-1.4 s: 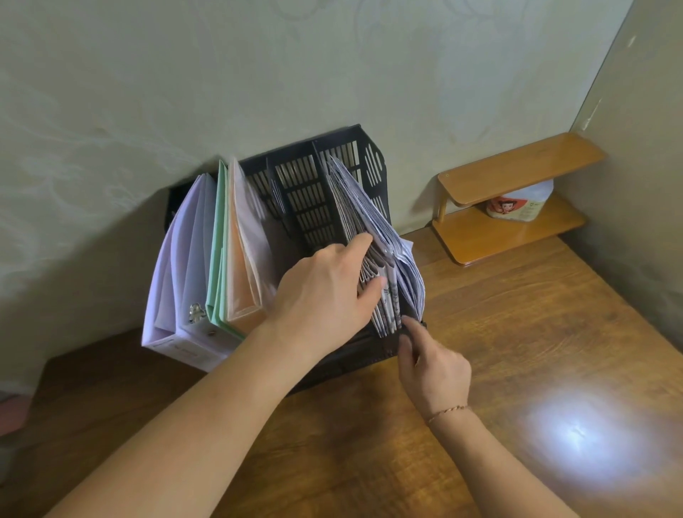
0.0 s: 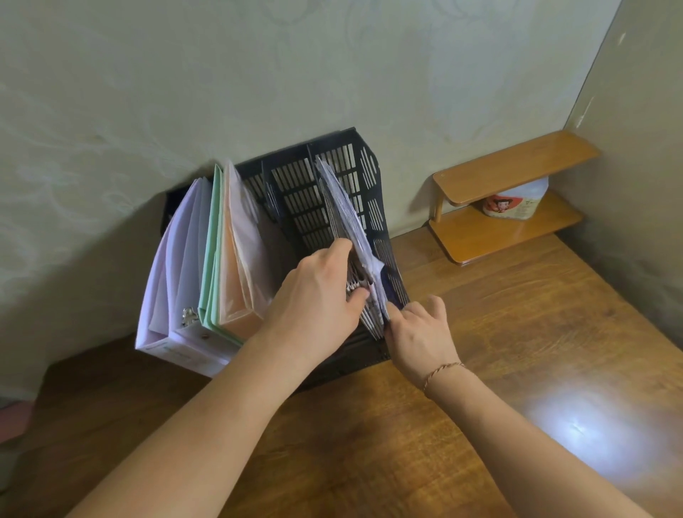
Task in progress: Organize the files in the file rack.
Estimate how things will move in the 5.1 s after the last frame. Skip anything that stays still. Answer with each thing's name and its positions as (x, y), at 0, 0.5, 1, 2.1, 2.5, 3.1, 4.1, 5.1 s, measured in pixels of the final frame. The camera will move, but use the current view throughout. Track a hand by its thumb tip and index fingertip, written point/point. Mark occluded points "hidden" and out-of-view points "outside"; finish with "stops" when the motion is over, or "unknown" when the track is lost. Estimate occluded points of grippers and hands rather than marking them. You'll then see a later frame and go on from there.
black plastic file rack with folders: (299, 246) (299, 246) (299, 246) (282, 278) (279, 284) (120, 356) outside outside
stack of folded newspapers: (357, 251) (361, 250) (367, 254) (379, 250) (384, 251) (309, 249) (43, 432) (69, 385)
left hand: (370, 284)/(354, 250) (378, 296)/(356, 211) (171, 376)/(167, 355) (257, 395)/(254, 368) (260, 404)/(256, 373) (176, 488)/(166, 454) outside outside
right hand: (391, 324)/(388, 309) (388, 339)/(388, 292) (424, 305)/(417, 296) (410, 320)/(402, 305) (415, 325)/(404, 312) (350, 336)/(344, 340) (152, 459)/(138, 458) (94, 485)/(155, 440)

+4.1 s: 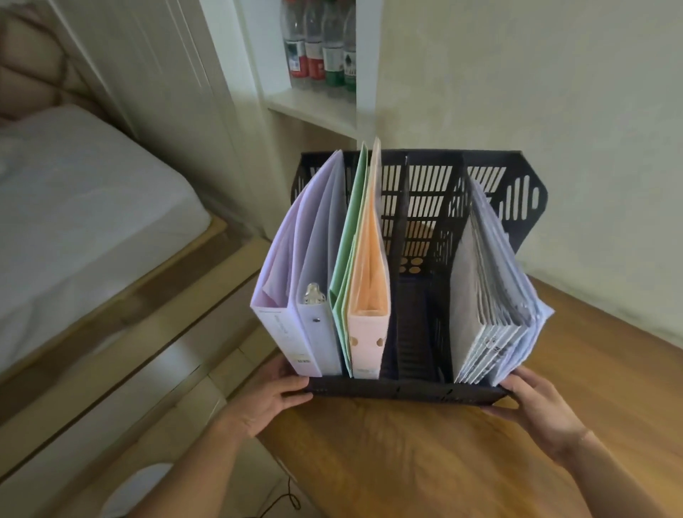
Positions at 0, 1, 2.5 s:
black plastic file rack with folders: (406, 278) (425, 226) (453, 210)
stack of folded newspapers: (493, 294) (504, 270) (549, 249)
left hand: (311, 382)/(309, 348) (324, 295)/(324, 295) (351, 278)/(346, 276)
right hand: (496, 381)/(482, 366) (451, 351)/(485, 361) (463, 354)/(477, 351)

